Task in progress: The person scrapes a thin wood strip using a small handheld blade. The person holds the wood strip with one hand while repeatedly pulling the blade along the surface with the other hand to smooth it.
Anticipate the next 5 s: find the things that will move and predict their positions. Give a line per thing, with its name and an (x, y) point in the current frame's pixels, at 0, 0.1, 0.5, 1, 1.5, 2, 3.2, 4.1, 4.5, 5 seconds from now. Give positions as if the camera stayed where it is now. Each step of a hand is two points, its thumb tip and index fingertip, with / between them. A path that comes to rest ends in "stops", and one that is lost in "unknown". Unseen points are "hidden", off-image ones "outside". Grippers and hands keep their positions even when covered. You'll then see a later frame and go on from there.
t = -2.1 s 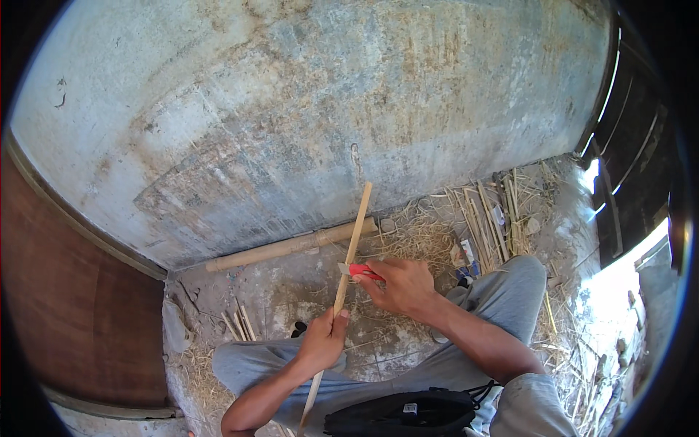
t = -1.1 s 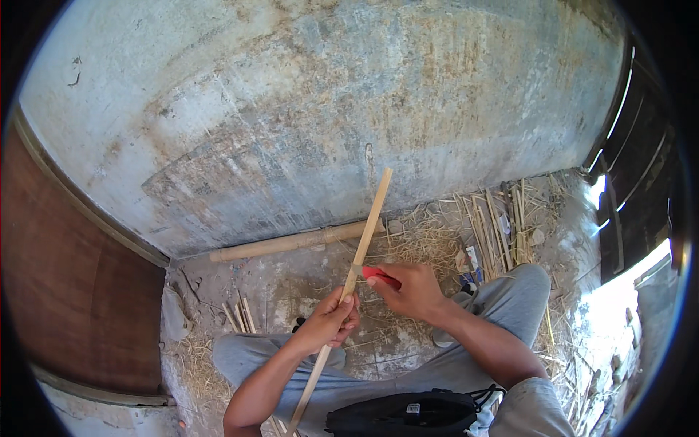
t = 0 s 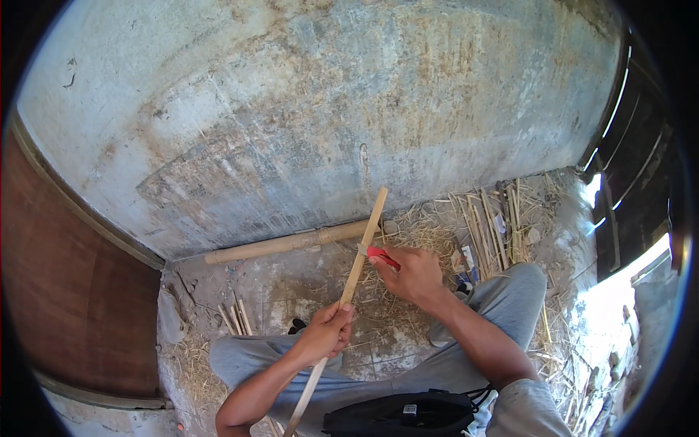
red utility knife: (380, 255) (385, 246) (413, 222) (419, 215) (376, 270) (370, 281) (380, 255) (387, 240) (394, 232) (403, 221)
left hand: (349, 304)/(347, 322) (350, 309)/(346, 327) (353, 318)/(349, 335) (348, 308)/(345, 326) (346, 301)/(352, 319) (342, 298)/(347, 317) (346, 305)/(346, 324) (346, 311)/(345, 328) (349, 314)/(345, 331) (350, 317)/(347, 336)
right hand: (375, 260)/(384, 253) (379, 252)/(387, 247) (404, 223)/(411, 225) (411, 215)/(414, 219) (371, 276)/(377, 270) (364, 289)/(373, 283) (374, 261)/(384, 255) (382, 246)/(390, 243) (387, 237)/(393, 233) (397, 223)/(406, 225)

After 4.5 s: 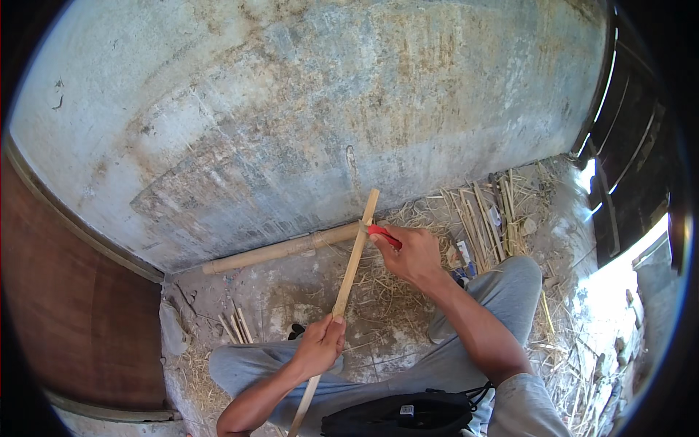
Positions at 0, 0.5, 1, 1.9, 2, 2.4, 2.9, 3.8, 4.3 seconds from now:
red utility knife: (382, 233) (391, 221) (415, 207) (380, 251) stops
left hand: (341, 317)/(339, 334) (344, 321)/(341, 339) (342, 322)/(339, 343) (341, 310)/(347, 324) (343, 311)/(350, 323) (352, 317)/(356, 306) (353, 322)/(354, 306) (356, 325)/(353, 306) (303, 298)/(323, 311)
right hand: (375, 238)/(382, 234) (385, 223)/(395, 224) (407, 204)/(412, 217) (363, 259)/(368, 266) (362, 262)/(366, 267) (359, 264)/(363, 266) (361, 261)/(362, 266) (366, 261)/(362, 263) (364, 258)/(367, 267)

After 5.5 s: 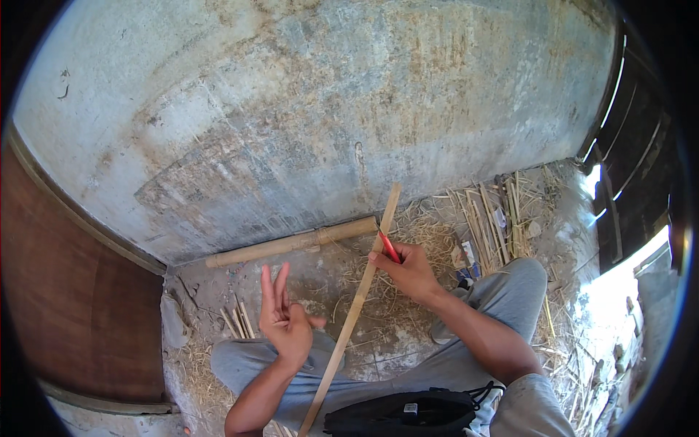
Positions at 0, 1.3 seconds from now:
red utility knife: (390, 247) (421, 226)
left hand: (292, 302)/(264, 266) (355, 311)/(352, 298)
right hand: (372, 255)/(373, 263) (390, 243)/(397, 225)

